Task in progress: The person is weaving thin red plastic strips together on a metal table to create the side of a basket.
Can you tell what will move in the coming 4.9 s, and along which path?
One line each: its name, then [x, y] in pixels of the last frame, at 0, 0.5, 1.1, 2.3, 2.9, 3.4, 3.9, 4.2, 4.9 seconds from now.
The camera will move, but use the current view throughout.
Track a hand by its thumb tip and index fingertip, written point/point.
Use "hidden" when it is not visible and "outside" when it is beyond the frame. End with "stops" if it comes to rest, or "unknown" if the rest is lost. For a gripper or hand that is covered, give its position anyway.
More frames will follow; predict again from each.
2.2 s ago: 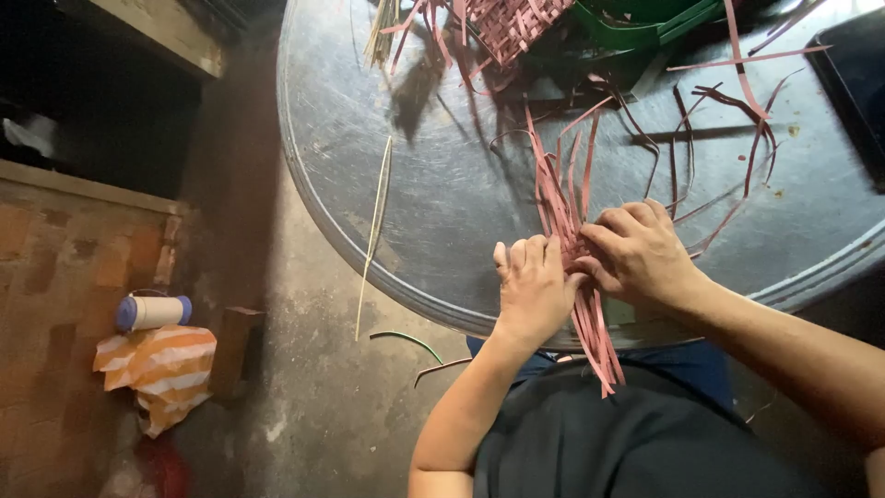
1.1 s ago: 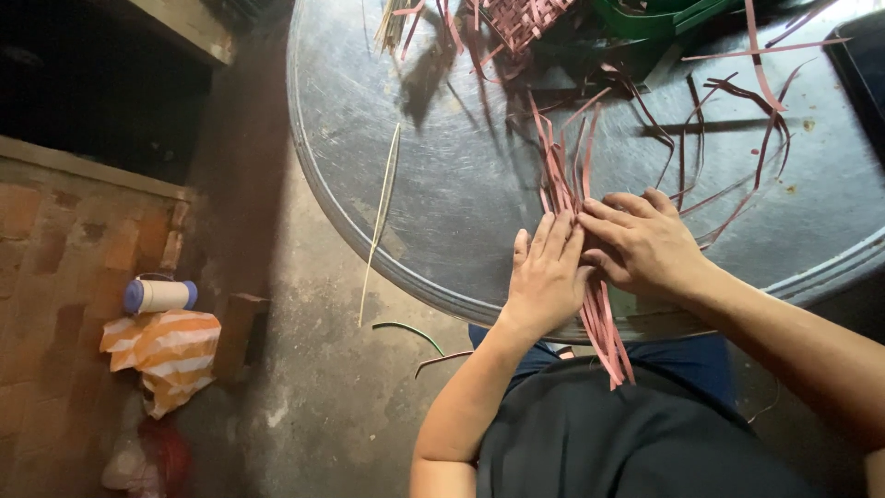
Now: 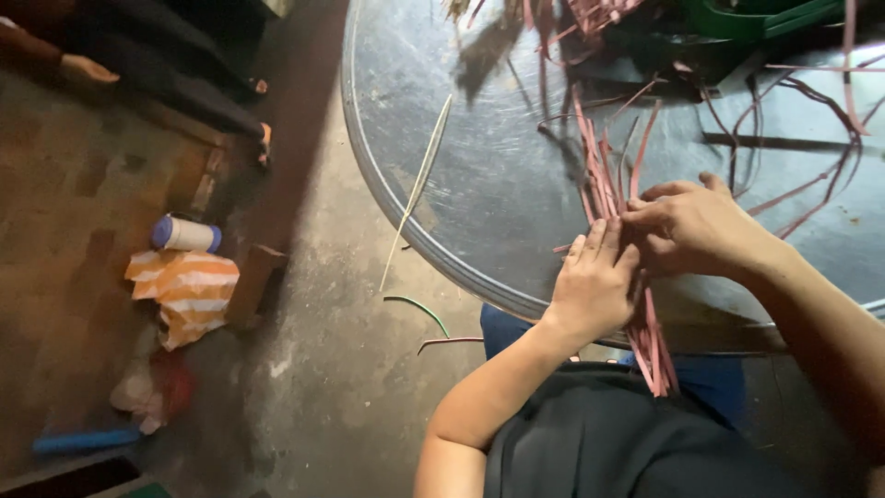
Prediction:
left hand: [640, 272]/[634, 246] [645, 275]/[645, 237] [644, 274]/[645, 238] [645, 271]/[643, 237] [644, 271]/[607, 228] [644, 275]/[593, 219] [641, 274]/[600, 224] [641, 274]/[600, 228] [638, 271]/[626, 223]
right hand: [642, 244]/[633, 240] [621, 114]/[617, 111] [702, 129]/[732, 116] [681, 163]/[664, 176] [657, 231]/[643, 223] [637, 232]/[638, 220] [631, 249]/[636, 228] [636, 243]/[632, 227] [640, 245]/[636, 232]

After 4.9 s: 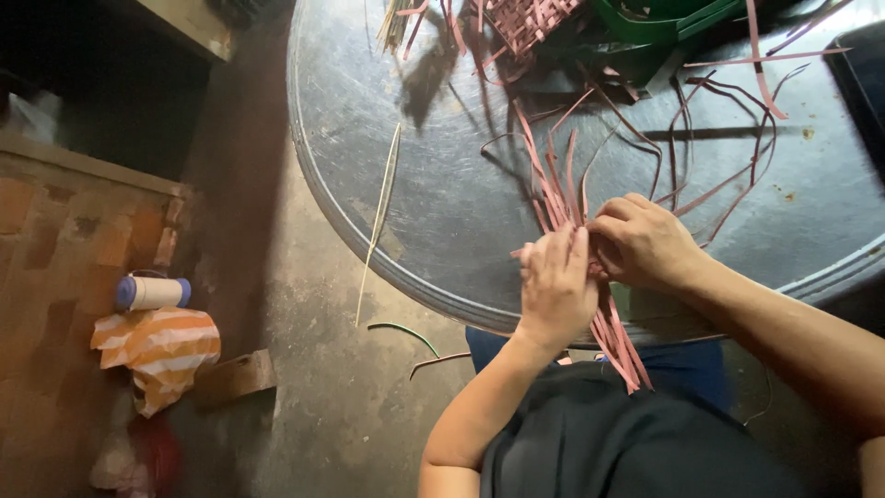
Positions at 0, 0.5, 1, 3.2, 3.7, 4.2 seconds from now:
right hand: [600, 246]/[594, 234] [624, 200]/[614, 185] [732, 72]/[734, 42] unknown

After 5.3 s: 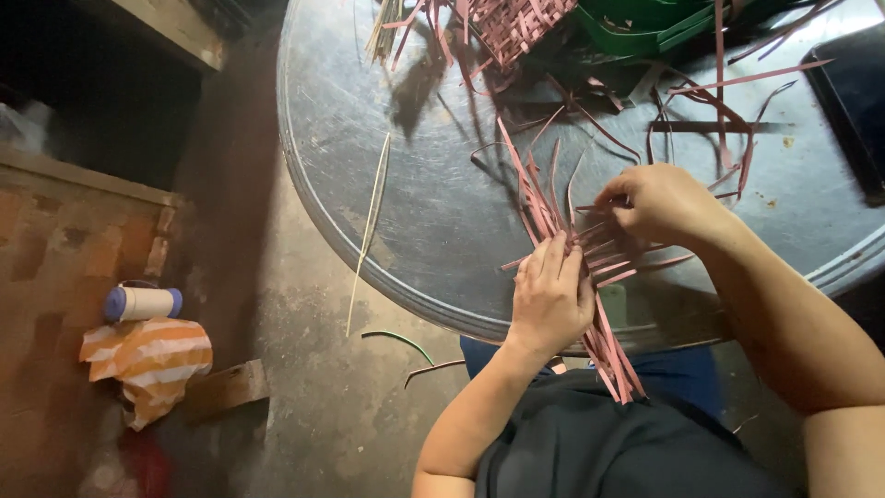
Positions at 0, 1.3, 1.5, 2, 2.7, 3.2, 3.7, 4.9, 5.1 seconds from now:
long thin red plastic strip: [650, 198] [608, 211] [601, 214] [597, 216] [592, 217] stops
left hand: [586, 279]/[578, 248] [586, 279]/[573, 251] [566, 280]/[568, 251] [549, 208]/[548, 194] [557, 233]/[554, 208] [557, 235]/[550, 213] [559, 240]/[552, 218] [560, 243]/[554, 228] [560, 244]/[553, 229]
right hand: [611, 211]/[602, 205] [588, 226]/[587, 219] [596, 224]/[587, 216] [594, 225]/[580, 217] [598, 224]/[583, 219] [595, 224]/[584, 218] [592, 225]/[584, 219] [596, 226]/[589, 223] [597, 227]/[591, 226]

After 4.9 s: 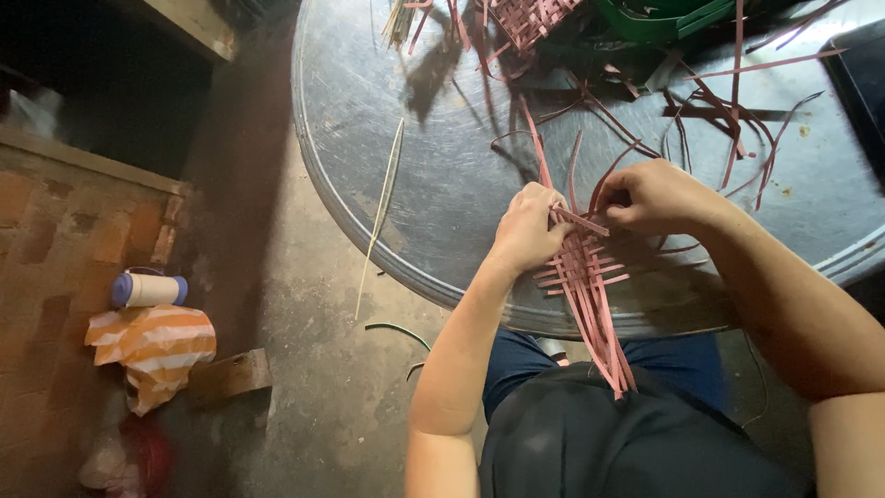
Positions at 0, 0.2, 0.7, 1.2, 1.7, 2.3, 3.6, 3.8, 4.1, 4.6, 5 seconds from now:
left hand: [569, 231]/[562, 216] [568, 232]/[562, 217] [568, 232]/[563, 215] [566, 229]/[554, 194] [567, 227]/[565, 211] [568, 228]/[563, 209] [567, 227]/[560, 230] [568, 228]/[559, 229] [567, 229]/[559, 228] [562, 235]/[559, 217] [558, 210]/[553, 203]
right hand: [605, 214]/[599, 211] [606, 215]/[600, 213] [603, 214]/[599, 215] [616, 213]/[589, 207] [609, 211]/[594, 209] [602, 211]/[591, 214] [624, 217]/[613, 214] [638, 215]/[613, 214] [620, 211]/[607, 207] [584, 233]/[585, 221] [586, 229]/[578, 216]

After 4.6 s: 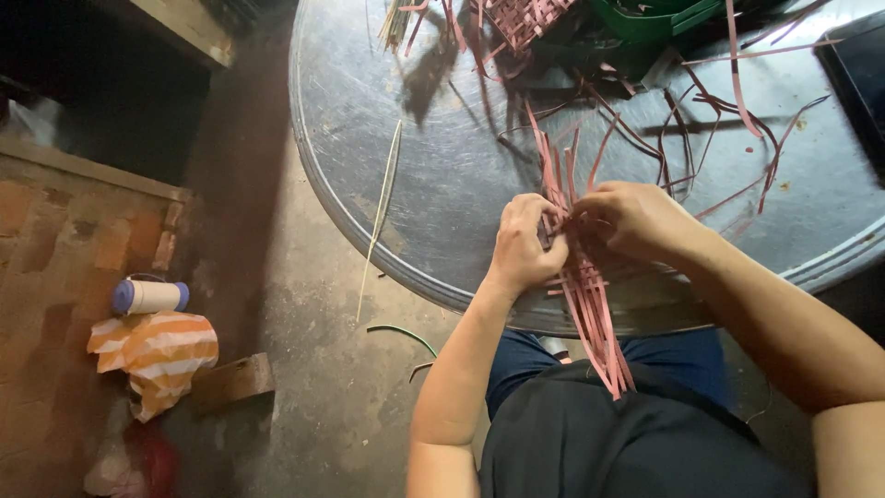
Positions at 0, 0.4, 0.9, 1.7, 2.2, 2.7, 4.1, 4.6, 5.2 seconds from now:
left hand: [560, 234]/[557, 216] [555, 209]/[550, 202] [555, 212]/[547, 184] [558, 217]/[558, 172] [556, 198]/[555, 196] [546, 185]/[542, 181] [577, 157]/[569, 161] [562, 220]/[572, 196] [564, 251]/[570, 218]

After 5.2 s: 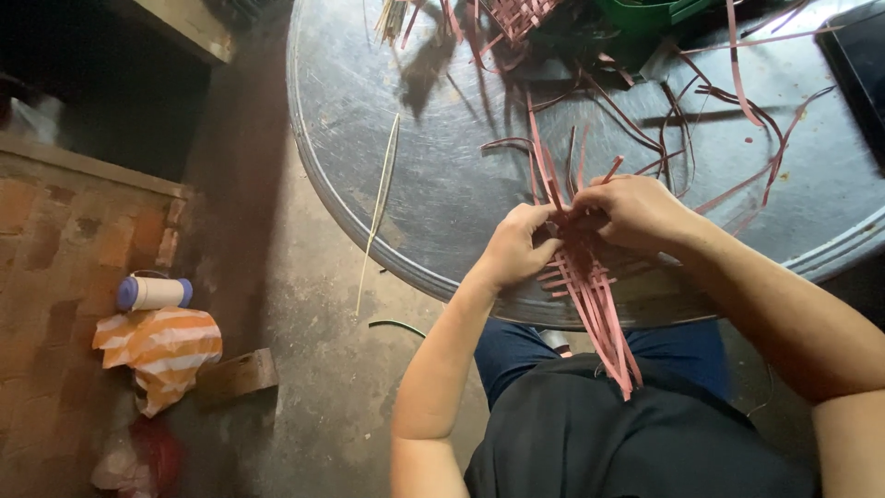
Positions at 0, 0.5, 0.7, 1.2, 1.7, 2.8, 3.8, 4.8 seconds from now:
left hand: [561, 243]/[566, 210] [564, 239]/[564, 217] [564, 239]/[564, 223] [562, 241]/[555, 240] [563, 242]/[564, 229] [556, 281]/[528, 215] [566, 251]/[551, 216] [570, 252]/[547, 221]
right hand: [595, 224]/[577, 218] [605, 232]/[570, 219] [604, 228]/[571, 220] [590, 219]/[575, 219] [587, 221]/[575, 217] [589, 221]/[571, 217] [604, 207]/[586, 193] [626, 208]/[601, 204]

